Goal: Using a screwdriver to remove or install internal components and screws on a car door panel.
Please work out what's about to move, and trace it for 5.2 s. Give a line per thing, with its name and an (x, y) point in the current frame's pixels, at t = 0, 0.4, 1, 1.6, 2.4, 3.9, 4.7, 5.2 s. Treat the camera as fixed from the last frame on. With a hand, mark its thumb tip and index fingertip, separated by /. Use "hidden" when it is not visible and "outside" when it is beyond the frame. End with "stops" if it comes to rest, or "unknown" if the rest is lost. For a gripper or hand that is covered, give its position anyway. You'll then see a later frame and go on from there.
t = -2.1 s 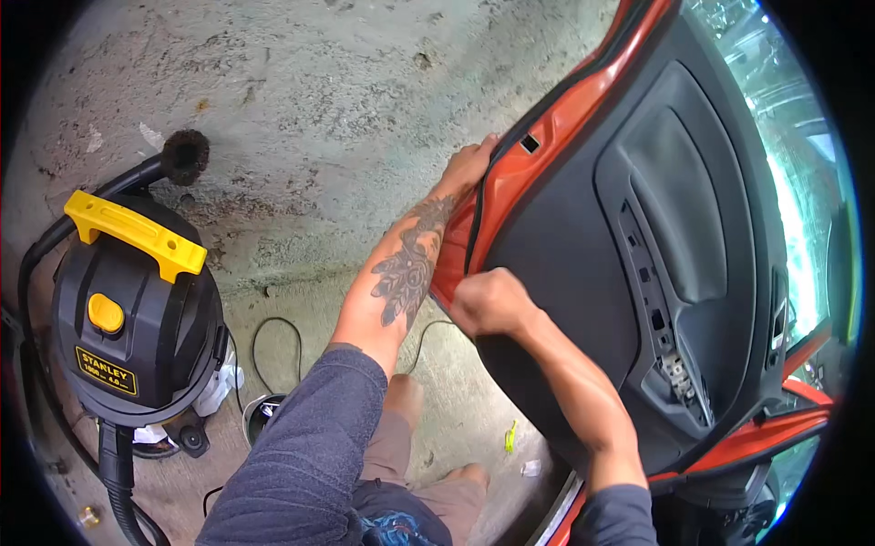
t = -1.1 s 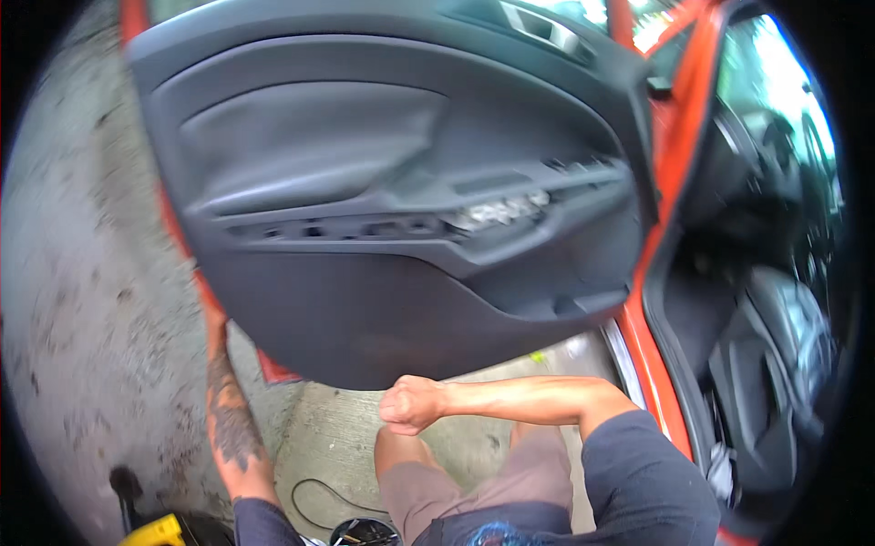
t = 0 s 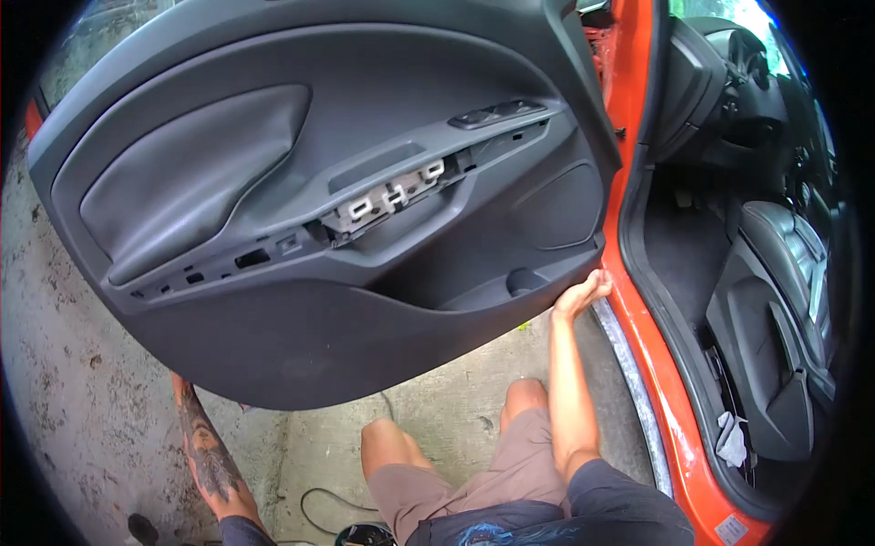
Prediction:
small green bucket: (364, 536) (364, 536) (364, 536) outside (329, 485) (482, 432) (469, 429) (463, 425)
bunch of metal wrenches and tools: hidden (360, 545) (360, 545) (366, 545) (313, 486) (469, 444) (472, 413) (581, 393)
left hand: (231, 482)/(209, 480) (199, 465)/(192, 464) (155, 368)/(160, 363) outside/(322, 543) (308, 524)/(305, 507) (480, 462)/(449, 451) (472, 456)/(442, 449) (437, 442)/(411, 428)
right hand: (602, 273)/(606, 272) (604, 254)/(592, 248) (494, 468)/(490, 456) (497, 447)/(493, 438) (499, 452)/(498, 443) (470, 437)/(481, 426) (478, 425)/(482, 427) (581, 397)/(591, 385)

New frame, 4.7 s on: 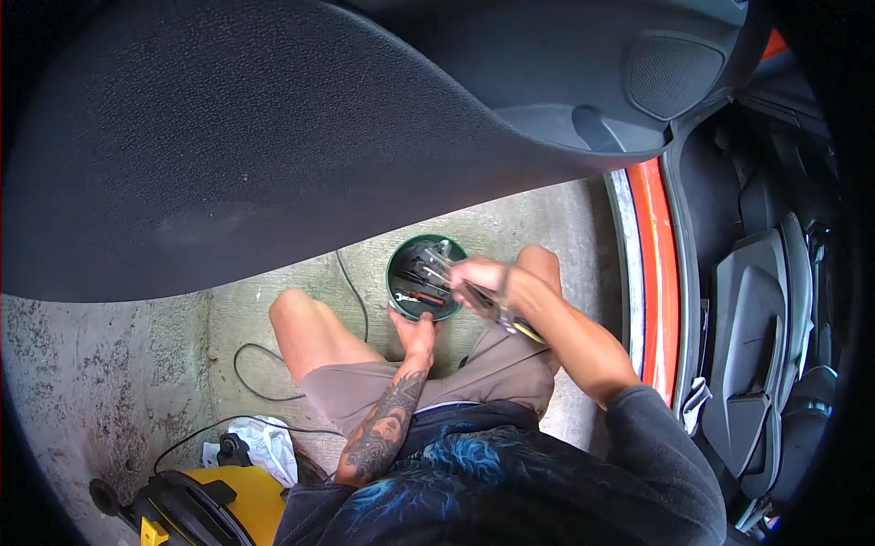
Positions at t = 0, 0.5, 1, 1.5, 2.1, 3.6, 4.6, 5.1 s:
small green bucket: (428, 277) (429, 278) (412, 284) (406, 282) (413, 281) (437, 281) stops
bunch of metal wrenches and tools: (472, 291) (566, 272) (537, 277) (542, 298) stops
amber-handled screwdriver: hidden hidden hidden hidden hidden (536, 347) (527, 332) (552, 312)
small dark screw: hidden hidden hidden hidden hidden hidden (415, 277) (410, 296)
left hand: (431, 314)/(394, 298) (395, 297)/(363, 276) (378, 275)/(357, 260) (369, 270)/(353, 263) (372, 270)/(359, 264) (417, 266)/(404, 263) (415, 270)/(418, 278) (401, 300)/(409, 292)
right hand: (452, 285)/(456, 288) (553, 269)/(565, 259) (517, 303)/(534, 290) (510, 322)/(532, 306) (518, 318)/(526, 310) (521, 356)/(520, 353) (528, 308)/(533, 307) (564, 303)/(561, 305)

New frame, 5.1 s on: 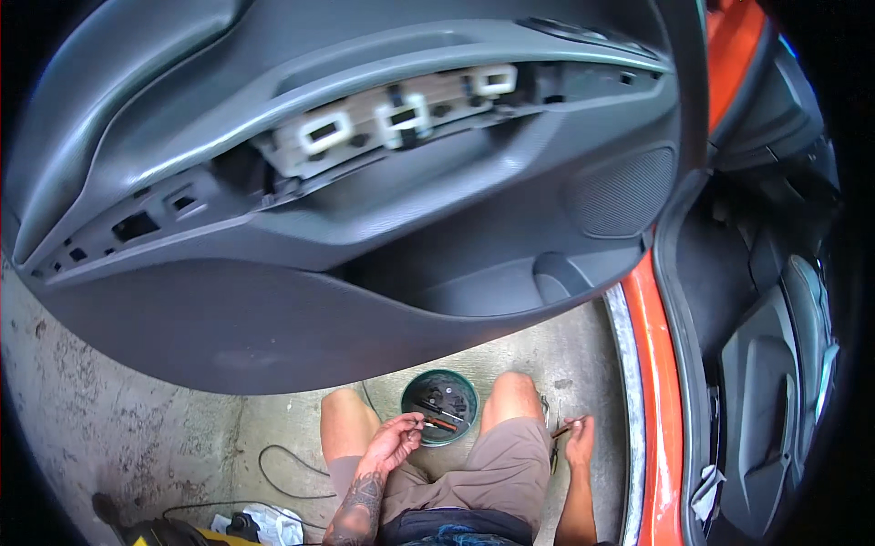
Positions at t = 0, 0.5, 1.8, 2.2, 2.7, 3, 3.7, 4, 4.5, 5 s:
amber-handled screwdriver: (563, 430) (539, 443) (521, 436) (513, 431) (510, 436) (521, 417) (613, 343) (617, 348) (615, 292) (604, 243)
small dark screw: (421, 420) (429, 406) (397, 364) (408, 368) (423, 345) (475, 292) (541, 154) (542, 165) (525, 110) hidden
left hand: (413, 423)/(420, 417) (422, 405)/(428, 395) (367, 359)/(393, 354) (380, 362)/(404, 359) (411, 354)/(434, 339) (458, 307)/(489, 286) (546, 154)/(520, 156) (548, 168)/(530, 169) (498, 169)/(505, 113) (461, 173)/(469, 77)
right hand: (575, 420)/(573, 422) (534, 446)/(534, 444) (535, 481)/(561, 443) (525, 470)/(548, 436) (515, 472)/(544, 449) (510, 469)/(547, 439) (592, 400)/(644, 362) (599, 403)/(643, 366) (595, 357)/(639, 310) (583, 303)/(624, 259)

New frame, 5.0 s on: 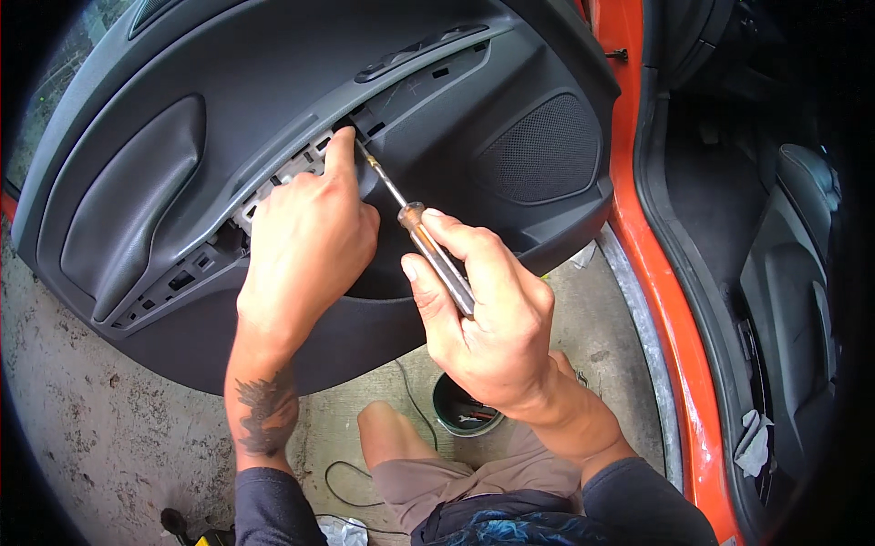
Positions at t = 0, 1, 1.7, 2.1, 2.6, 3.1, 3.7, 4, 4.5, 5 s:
amber-handled screwdriver: (410, 214) (384, 202) (374, 196) (374, 190) (359, 188) (359, 195) (391, 251) (398, 258) (419, 194) (433, 224)
left hand: (347, 202)/(333, 138) (300, 183)/(325, 133) (297, 181)/(323, 127) (309, 176)/(330, 128) (305, 183)/(315, 130) (288, 179)/(309, 134) (293, 179)/(315, 134) (301, 188)/(317, 138) (286, 159)/(303, 125) (337, 185)/(326, 147)
right hand: (417, 261)/(432, 219) (380, 266)/(397, 214) (368, 254)/(386, 207) (367, 247)/(377, 202) (343, 246)/(359, 194) (340, 252)/(358, 200) (389, 312)/(410, 256) (400, 321)/(424, 262) (410, 230)/(432, 175) (440, 274)/(460, 218)

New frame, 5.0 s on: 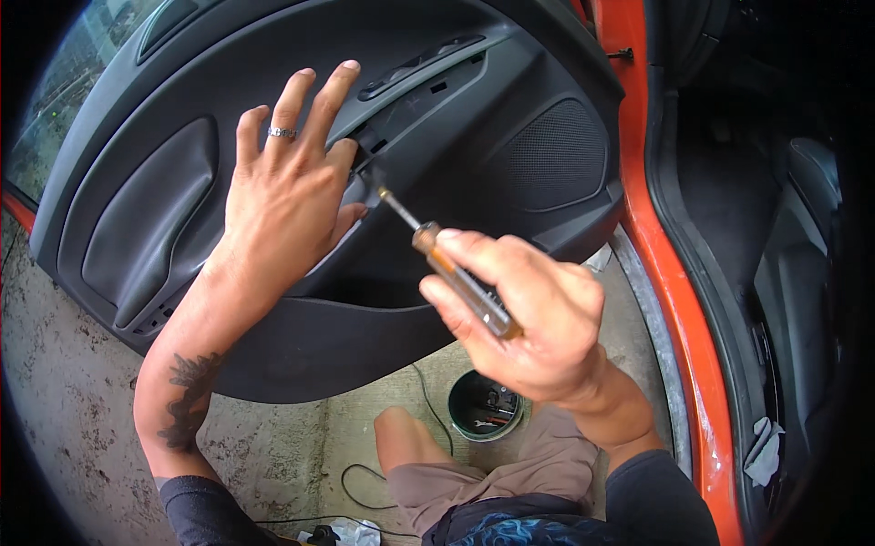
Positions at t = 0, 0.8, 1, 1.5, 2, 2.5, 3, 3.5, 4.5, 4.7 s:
amber-handled screwdriver: (429, 240) (411, 324) (419, 308) (421, 303) (434, 238) (399, 222) (405, 222) (371, 214) (360, 220) (355, 228)
left hand: (346, 200)/(334, 163) (334, 237)/(321, 171) (331, 238)/(327, 163) (332, 179)/(329, 151) (318, 167)/(332, 151) (307, 172)/(332, 149) (304, 183)/(335, 153) (311, 187)/(338, 155) (329, 193)/(326, 170) (323, 195)/(321, 168)
right hand: (439, 287)/(453, 234) (427, 369)/(428, 324) (439, 362)/(438, 323) (444, 361)/(440, 318) (437, 296)/(454, 243) (398, 276)/(414, 224) (410, 269)/(421, 224) (366, 272)/(386, 215) (354, 268)/(366, 206) (349, 260)/(359, 197)

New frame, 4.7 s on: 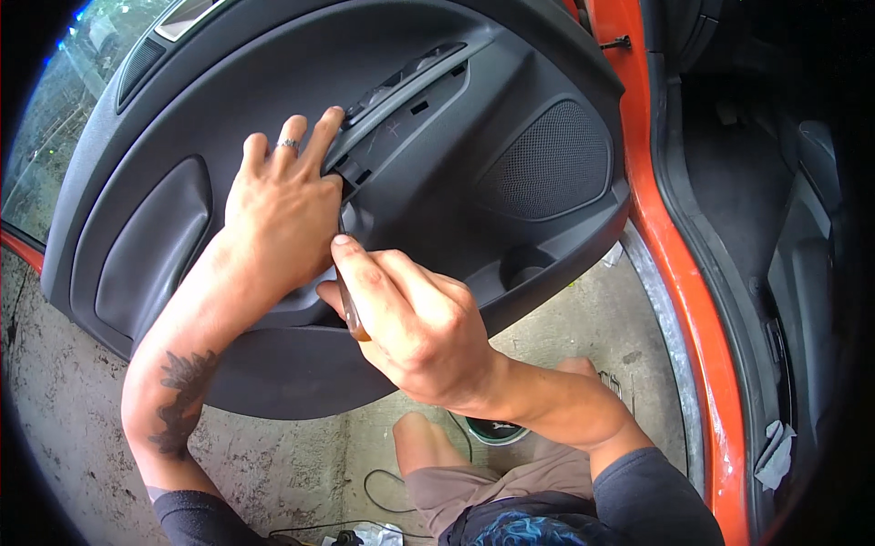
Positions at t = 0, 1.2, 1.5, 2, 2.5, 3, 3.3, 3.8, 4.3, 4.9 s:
amber-handled screwdriver: (344, 266) (344, 260) (343, 264) (342, 237) (349, 235) (347, 224) (363, 228) (352, 203) (394, 233) (358, 227)
left hand: (317, 226)/(313, 197) (317, 228)/(367, 218) (317, 206)/(360, 184) (338, 212)/(364, 187) (341, 198)/(369, 176) (340, 205)/(364, 182) (364, 192)/(384, 183) (348, 201)/(368, 187) (346, 205)/(373, 184) (346, 190)/(367, 170)
right hand: (343, 296)/(344, 237) (334, 279)/(340, 229) (335, 283)/(337, 231) (356, 267)/(372, 236) (365, 272)/(387, 246) (365, 262)/(389, 242) (401, 276)/(400, 219) (400, 274)/(419, 214) (399, 261)/(410, 217) (387, 276)/(395, 233)

